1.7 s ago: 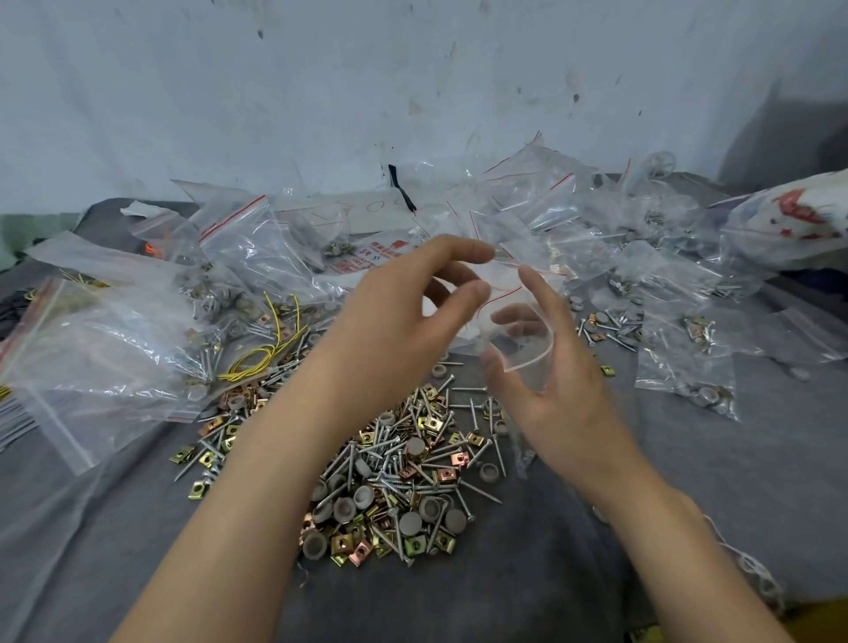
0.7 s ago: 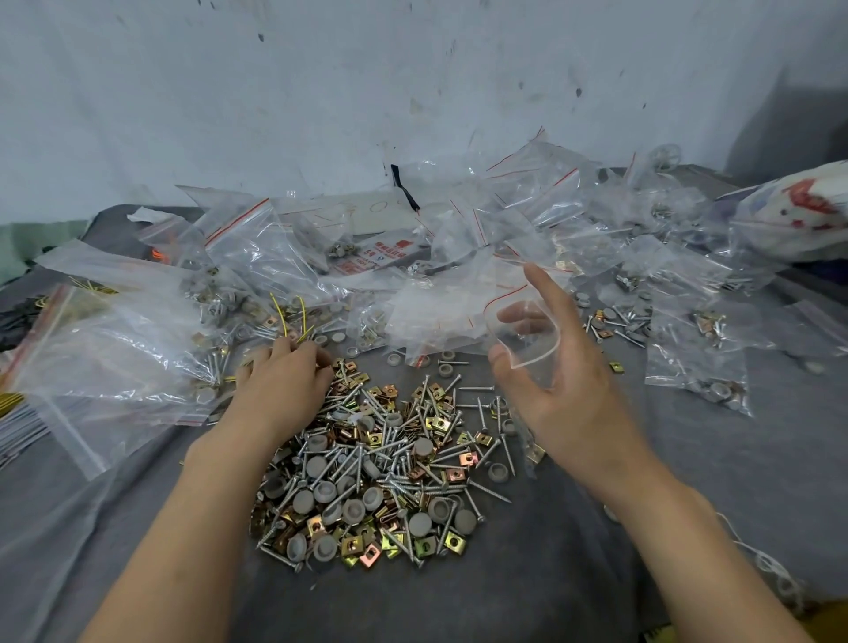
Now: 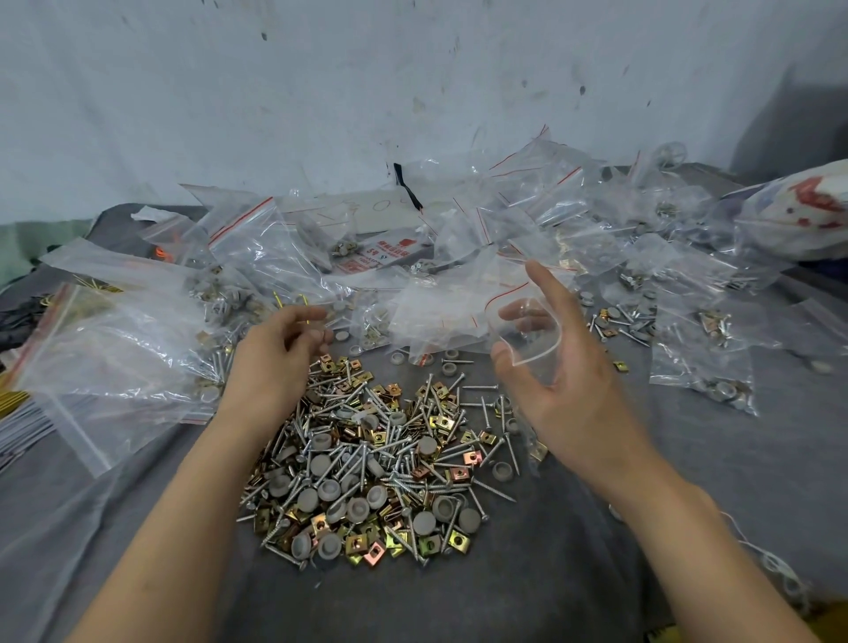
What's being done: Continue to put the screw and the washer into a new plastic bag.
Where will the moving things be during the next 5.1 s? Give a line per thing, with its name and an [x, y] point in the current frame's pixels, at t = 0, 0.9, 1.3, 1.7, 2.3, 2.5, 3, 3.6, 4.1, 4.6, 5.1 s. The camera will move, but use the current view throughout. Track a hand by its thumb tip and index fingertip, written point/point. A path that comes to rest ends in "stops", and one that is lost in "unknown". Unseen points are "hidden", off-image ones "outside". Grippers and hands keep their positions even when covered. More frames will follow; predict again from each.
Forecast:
clear zip bag with red seal line: [527, 366] [518, 370] [519, 371] [527, 367] [544, 361] [546, 360] [553, 358] [562, 359] stops
square brass clip nut: hidden [390, 308] [481, 275] hidden hidden hidden hidden hidden hidden hidden hidden
left hand: [312, 332]/[325, 314] [382, 314]/[394, 296] [470, 267]/[490, 234] [497, 283]/[518, 252] [429, 373]/[426, 356] [431, 400]/[432, 386] [438, 395]/[432, 392] [451, 386]/[439, 381] [448, 393]/[442, 388] [446, 394]/[429, 396] [442, 387]/[426, 401]
right hand: [494, 355]/[529, 262] [487, 361]/[517, 268] [486, 356]/[516, 266] [491, 348]/[526, 265] [512, 333]/[545, 255] [518, 330]/[548, 252] [524, 326]/[555, 251] [534, 326]/[563, 255] [530, 330]/[558, 257] [532, 328]/[561, 257] [538, 321]/[571, 249]

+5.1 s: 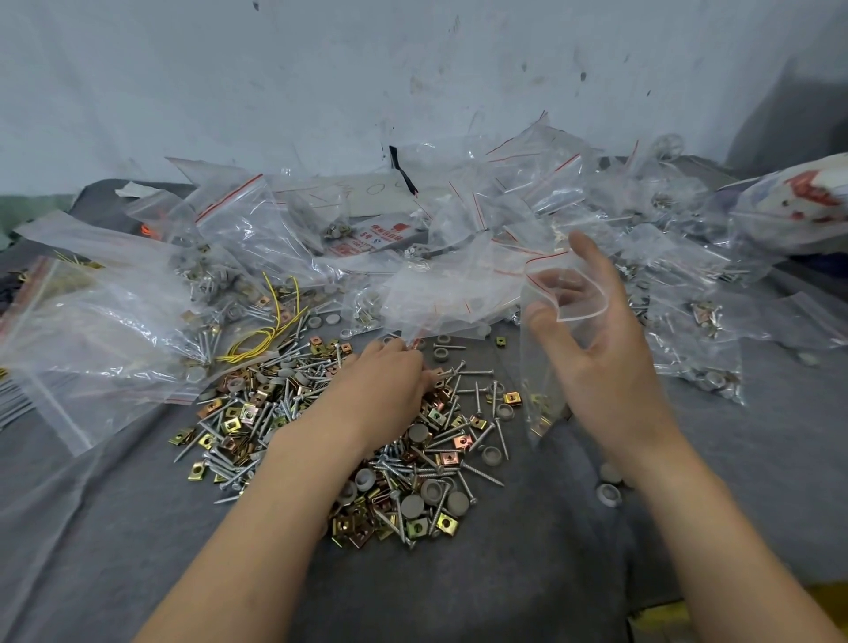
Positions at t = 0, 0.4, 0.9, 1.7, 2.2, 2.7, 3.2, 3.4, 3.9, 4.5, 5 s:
clear zip bag with red seal line: [556, 341] [560, 338] [563, 338] [557, 339] [562, 339] [569, 339] [511, 355] [506, 356] [531, 350] [656, 315] [679, 311]
round grey cap washer: [492, 455] [492, 455] [492, 455] [492, 455] [475, 404] [457, 346] [436, 279] [437, 265] hidden hidden hidden
small bunch of grey cap washers: [613, 483] [613, 483] [613, 483] [613, 483] [613, 483] [613, 483] hidden hidden hidden [655, 483] hidden
left hand: [433, 371]/[417, 386] [437, 380]/[431, 381] [434, 383]/[425, 387] [453, 413]/[455, 409] [508, 441]/[497, 424] [486, 373]/[481, 369] [435, 279]/[458, 256] [431, 265]/[444, 242] [418, 255]/[441, 249] [673, 521]/[664, 450] [608, 466]/[591, 449]
right hand: [532, 304]/[568, 233] [539, 298]/[572, 234] [542, 300]/[574, 233] [532, 301]/[565, 236] [538, 302]/[572, 233] [540, 301]/[577, 232] [476, 335]/[510, 252] [469, 339]/[506, 254] [503, 317]/[534, 243] [637, 275]/[686, 216] [664, 271]/[712, 209]

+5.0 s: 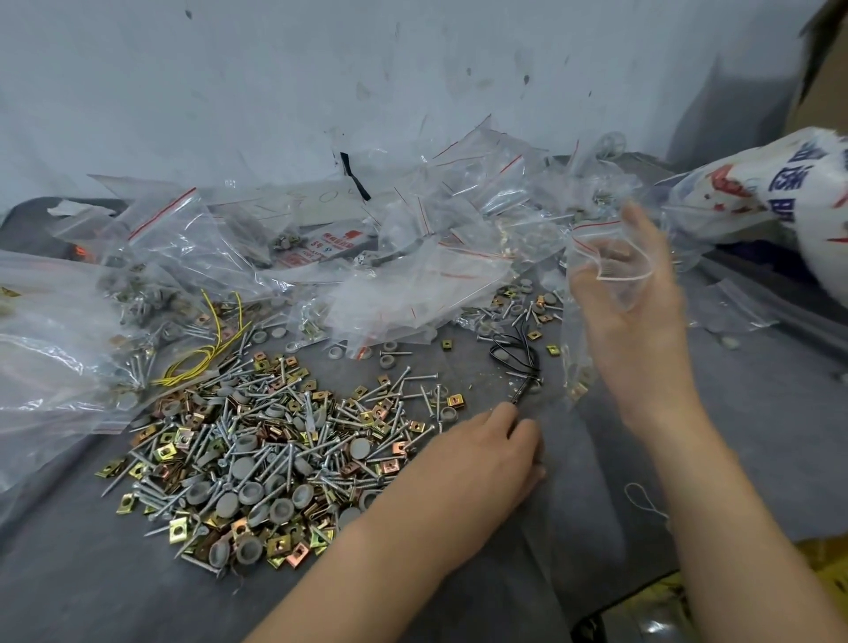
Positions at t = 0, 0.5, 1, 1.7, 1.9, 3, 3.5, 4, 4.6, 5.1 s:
clear zip bag with red seal line: [599, 305] [557, 314] [488, 334] [425, 352] [431, 351] [465, 341] [465, 344] [445, 353] [477, 338] [485, 338]
round grey cap washer: [360, 448] [360, 448] [360, 448] [360, 448] [360, 448] hidden [381, 301] hidden hidden hidden
left hand: [542, 460]/[528, 444] [449, 443]/[469, 436] [389, 389]/[407, 353] [344, 285]/[335, 229] [408, 277]/[404, 214] [371, 425]/[384, 423] [386, 294]/[400, 282] [416, 271]/[432, 238] [384, 362]/[396, 348] [404, 420]/[402, 416]
right hand: [580, 268]/[622, 206] [533, 281]/[572, 214] [458, 309]/[489, 230] [392, 344]/[422, 257] [392, 342]/[428, 255] [434, 309]/[469, 237] [435, 316]/[468, 237] [412, 331]/[444, 243] [447, 309]/[479, 232] [453, 305]/[487, 230]

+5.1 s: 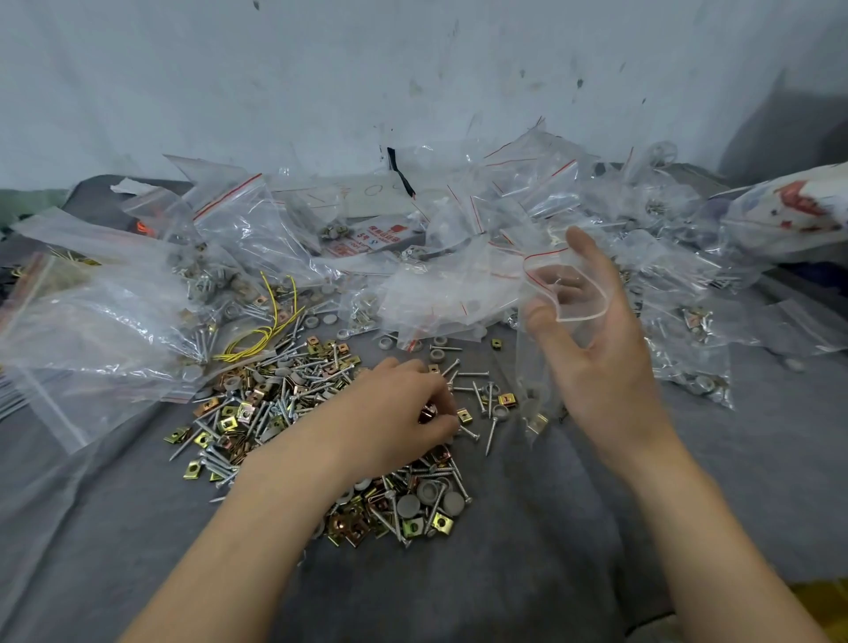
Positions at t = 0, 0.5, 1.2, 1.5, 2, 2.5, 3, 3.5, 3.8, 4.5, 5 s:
clear zip bag with red seal line: [556, 339] [558, 339] [544, 345] [528, 354] [539, 348] [581, 341] [593, 338] [559, 345] [554, 351] [550, 345] [525, 316]
left hand: [462, 415]/[457, 411] [464, 426]/[450, 421] [457, 322]/[453, 328] [510, 263]/[517, 265] [463, 269]/[466, 259] [443, 343]/[426, 348] [449, 337]/[438, 340] [530, 236]/[554, 228] [552, 262]/[569, 226] [512, 312]/[528, 333] [475, 286]/[478, 304]
right hand: [529, 304]/[566, 232] [530, 305]/[568, 234] [514, 314]/[547, 240] [497, 325]/[533, 243] [512, 315]/[545, 242] [553, 304]/[592, 237] [568, 301]/[606, 235] [532, 313]/[563, 246] [526, 321]/[558, 249] [548, 287]/[551, 223] [570, 275]/[550, 279]

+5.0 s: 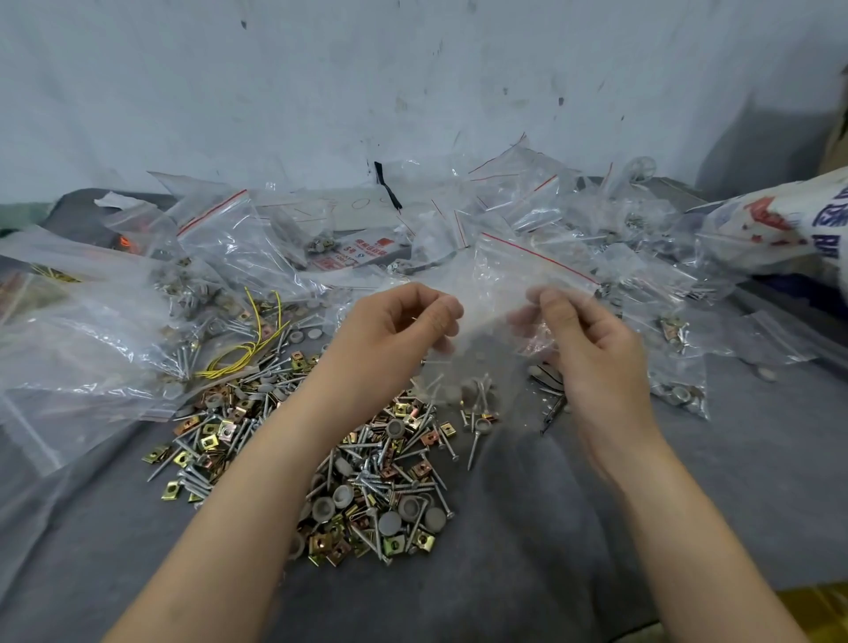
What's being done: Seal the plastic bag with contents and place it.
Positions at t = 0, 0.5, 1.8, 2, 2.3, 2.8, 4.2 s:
clear zip bag with red seal line: [504, 331] [502, 333] [503, 371] [505, 371] [505, 372] [500, 375] [492, 380]
left hand: [454, 302]/[458, 320] [448, 306]/[457, 326] [450, 312]/[452, 328] [456, 311]/[464, 330] [463, 311]/[467, 332] [473, 316]/[477, 333] [488, 324]/[489, 334]
right hand: [546, 292]/[527, 295] [554, 287]/[531, 293] [542, 303]/[520, 307] [543, 303]/[521, 307] [541, 304]/[518, 309] [529, 310]/[509, 315] [510, 331]/[504, 329]

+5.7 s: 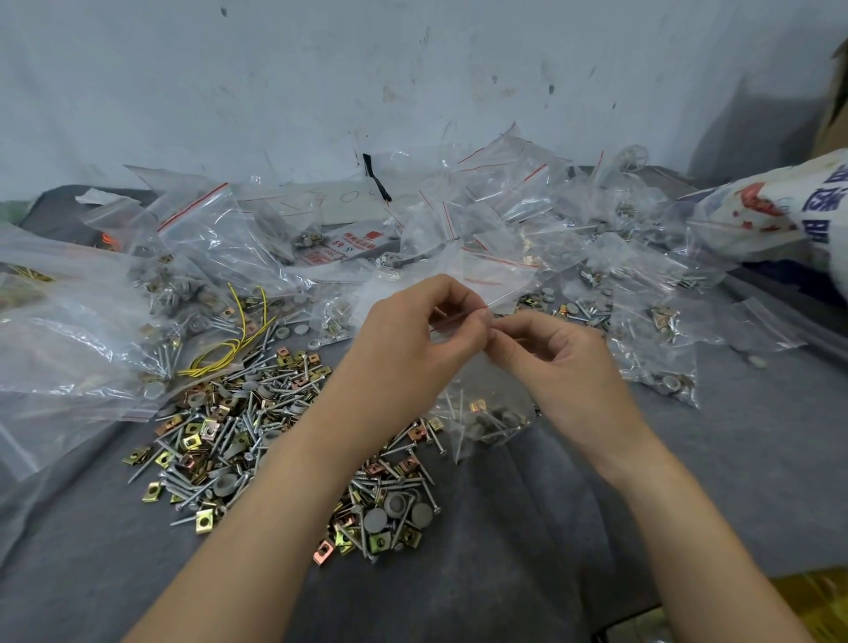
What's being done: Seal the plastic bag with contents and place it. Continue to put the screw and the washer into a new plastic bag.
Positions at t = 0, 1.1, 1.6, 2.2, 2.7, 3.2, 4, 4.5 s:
clear zip bag with red seal line: [482, 382] [498, 347] [499, 344] [438, 354] [445, 318] [201, 251] [209, 271] [209, 271]
left hand: [489, 313]/[490, 318] [472, 302]/[474, 315] [456, 294]/[443, 315] [443, 287]/[447, 290] [413, 275]/[412, 284] [115, 205]/[133, 203] [428, 306]/[434, 292] [456, 318]/[448, 299]
right hand: [484, 335]/[474, 331] [544, 269]/[539, 286] [556, 261]/[548, 277] [441, 269]/[439, 277] [487, 226]/[484, 259] [466, 265]/[459, 244] [521, 312]/[511, 305] [563, 305]/[550, 291]

